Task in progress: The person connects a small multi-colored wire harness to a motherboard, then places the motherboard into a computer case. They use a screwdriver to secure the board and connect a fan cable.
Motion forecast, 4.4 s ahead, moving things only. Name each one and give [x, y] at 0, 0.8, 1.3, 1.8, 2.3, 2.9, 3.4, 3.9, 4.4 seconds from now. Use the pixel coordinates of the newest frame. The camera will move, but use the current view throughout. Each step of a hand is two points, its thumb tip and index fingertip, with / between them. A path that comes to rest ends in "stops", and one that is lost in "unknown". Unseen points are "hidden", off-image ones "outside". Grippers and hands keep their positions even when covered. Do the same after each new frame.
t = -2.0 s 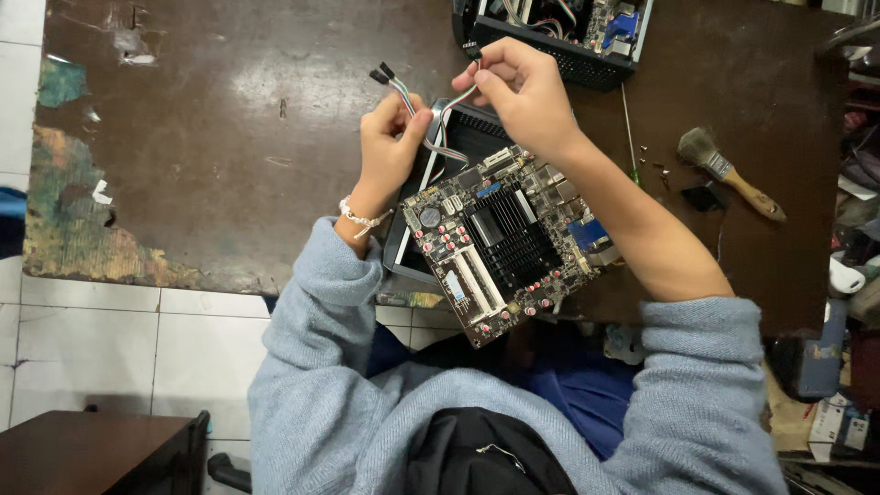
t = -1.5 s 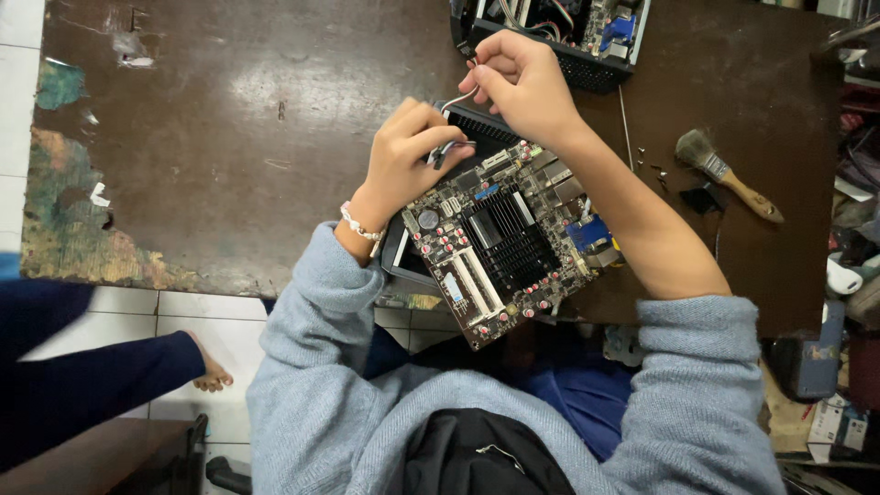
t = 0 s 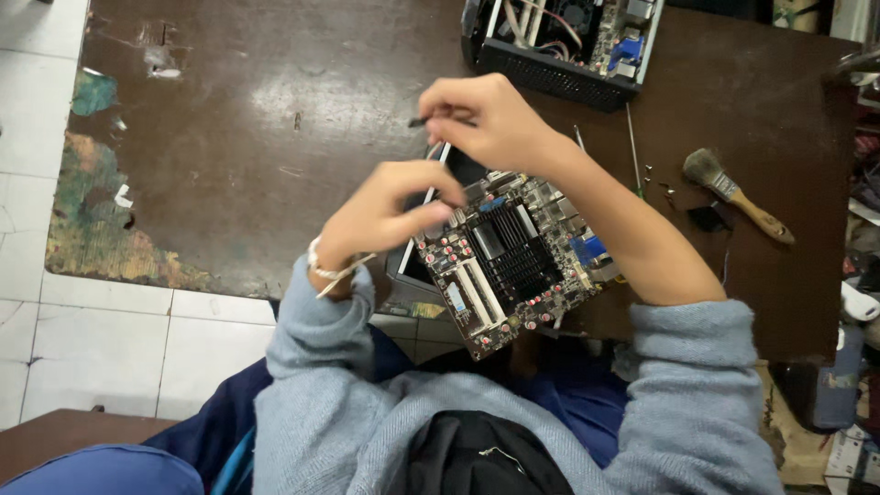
multi-colored wire harness with single connector: [440, 127] hidden hidden hidden hidden hidden hidden [457, 188] [482, 184]
left hand: [451, 209]/[459, 209] [409, 233]/[391, 238] [409, 233]/[403, 210] [405, 233]/[405, 214] [406, 225]/[407, 214] [407, 222]/[408, 212] [407, 222]/[408, 212] [403, 211]/[405, 201] [472, 191]/[473, 189]
right hand: [433, 128]/[425, 121] [443, 198]/[442, 195] [447, 194]/[448, 190] [450, 200]/[446, 193] [452, 201]/[448, 194] [447, 206]/[441, 200] [447, 207]/[440, 202] [523, 160]/[507, 132] [479, 126]/[499, 151]

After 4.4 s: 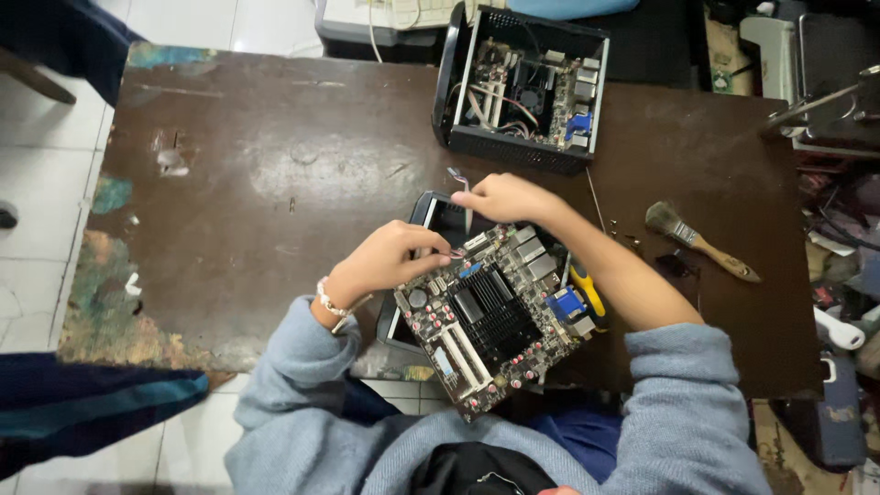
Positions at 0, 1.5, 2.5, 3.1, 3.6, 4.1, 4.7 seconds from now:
multi-colored wire harness with split connectors: [467, 201] [406, 199] [413, 212] [431, 249] [426, 240] [413, 216] [402, 213]
multi-colored wire harness with single connector: [455, 254] [433, 254] stops
left hand: [447, 260]/[448, 258] [377, 204]/[373, 193] [383, 223]/[383, 213] [370, 270]/[376, 259] [396, 298]/[389, 271] [359, 217]/[363, 214] [353, 216]/[351, 204]
right hand: [452, 199]/[474, 218] [394, 201]/[385, 196] [397, 224]/[389, 224] [421, 264]/[422, 262] [417, 252]/[412, 254] [441, 211]/[416, 196] [415, 231]/[403, 221]

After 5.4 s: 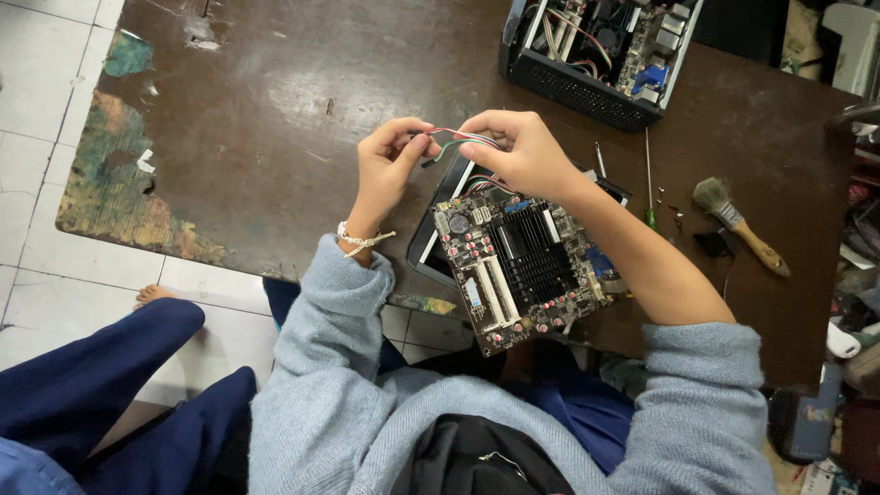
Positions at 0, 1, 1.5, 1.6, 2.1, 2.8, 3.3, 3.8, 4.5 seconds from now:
multi-colored wire harness with split connectors: [465, 138] [468, 183] [462, 190] [461, 191] [460, 189] [455, 197] [475, 179] [470, 158] [463, 163]
left hand: [426, 136]/[430, 125] [446, 160]/[455, 164] [449, 209]/[454, 197] [451, 208]/[455, 197] [451, 211]/[455, 197] [446, 206]/[448, 200] [447, 191]/[448, 188] [422, 148]/[430, 152] [422, 147]/[432, 151]
right hand: [466, 149]/[458, 135] [464, 186]/[467, 183] [466, 200]/[475, 193] [464, 195]/[472, 190] [463, 195]/[470, 189] [462, 198]/[468, 195] [469, 197]/[470, 186] [492, 173]/[477, 162] [477, 174]/[465, 168]

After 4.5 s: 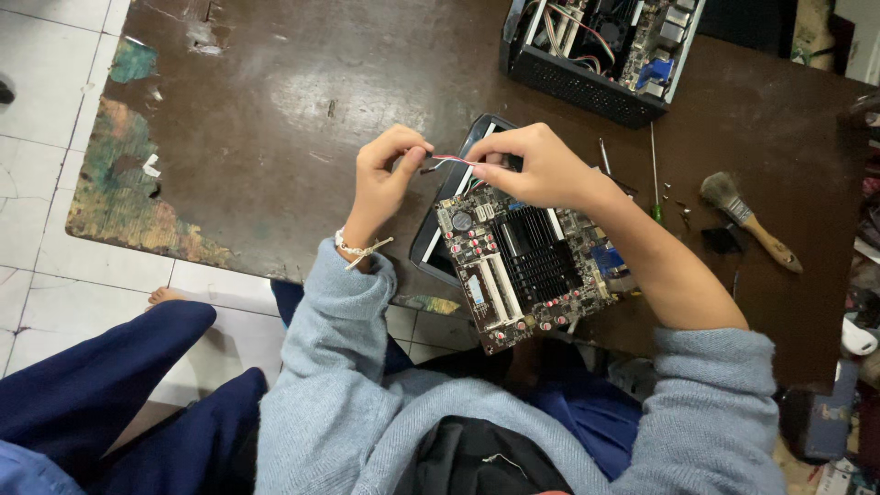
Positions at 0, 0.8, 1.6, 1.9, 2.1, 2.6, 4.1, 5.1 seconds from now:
multi-colored wire harness with split connectors: [462, 161] [486, 171] [476, 162] [476, 161] [472, 166] [473, 173] [482, 187] [457, 198]
left hand: [420, 146]/[430, 150] [448, 169]/[450, 162] [449, 182]/[449, 156] [451, 172]/[449, 167] [453, 162]/[453, 159] [453, 167]/[456, 171] [447, 194]/[448, 182] [447, 210]/[453, 199]
right hand: [475, 172]/[464, 166] [494, 178]/[479, 168] [479, 163]/[480, 168] [477, 164]/[481, 169] [475, 168]/[477, 175] [462, 173]/[461, 169] [459, 188]/[459, 190] [461, 192]/[470, 195]

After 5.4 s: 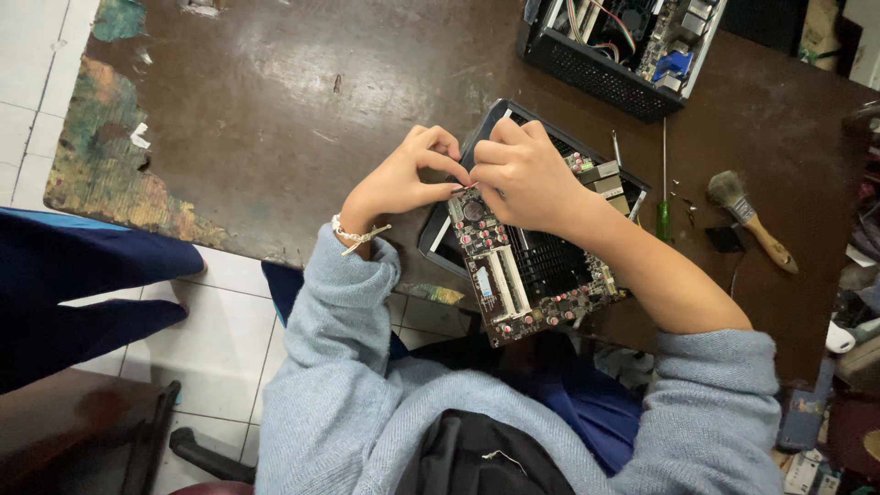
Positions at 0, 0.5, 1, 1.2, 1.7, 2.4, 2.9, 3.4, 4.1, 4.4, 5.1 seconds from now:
multi-colored wire harness with split connectors: [472, 186] [488, 177] [505, 168] [502, 170] [507, 166] [510, 169] [511, 180] [482, 172] [476, 181] [473, 180] hidden
left hand: [461, 196]/[466, 185] [459, 195]/[465, 184] [462, 192]/[468, 180] [465, 193]/[470, 180] [474, 197]/[473, 176] [471, 193]/[470, 188] [471, 196]/[470, 160] [466, 177]/[465, 162] [472, 189]/[470, 177] [466, 189]/[468, 183] [464, 188]/[466, 182]
right hand: [479, 180]/[487, 182] [483, 179]/[486, 185] [486, 174]/[484, 173] [507, 160]/[505, 164] [535, 126]/[517, 139] [545, 125]/[525, 134] [493, 181]/[487, 168] [488, 171]/[484, 169] [481, 176]/[493, 185] [481, 175]/[496, 185] [477, 173]/[476, 179]

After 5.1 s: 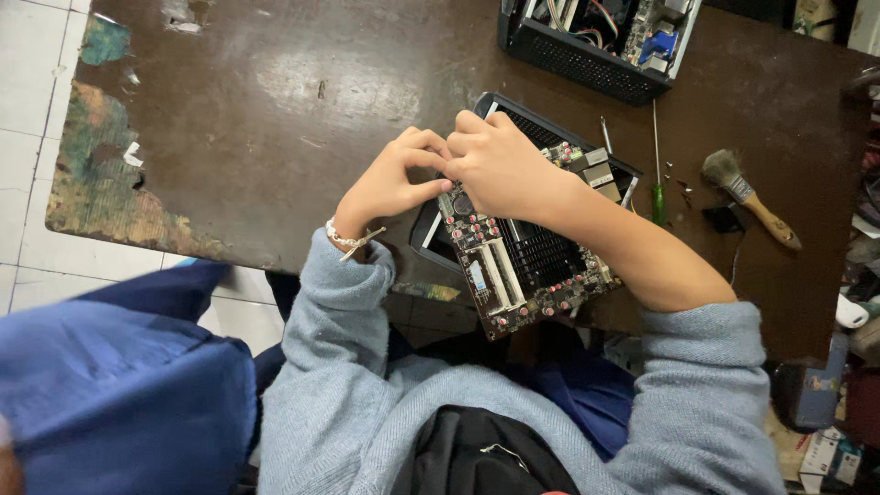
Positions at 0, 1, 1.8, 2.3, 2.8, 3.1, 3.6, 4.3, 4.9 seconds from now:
multi-colored wire harness with split connectors: hidden [466, 175] [505, 165] [501, 164] [503, 160] [502, 157] [499, 154] [488, 168] [488, 168]
left hand: [451, 186]/[452, 180] [455, 188]/[456, 181] [489, 183]/[495, 159] [490, 176]/[483, 173] [491, 174]/[484, 176] [491, 171]/[485, 178] [488, 168]/[482, 172] [479, 138]/[488, 96] [476, 155]/[481, 85]
right hand: [463, 171]/[462, 177] [467, 183]/[474, 178] [607, 166]/[601, 145] [605, 162]/[601, 145] [605, 159]/[601, 144] [607, 160]/[602, 145] [597, 215]/[616, 182] [598, 216]/[610, 174] [607, 219]/[621, 177]

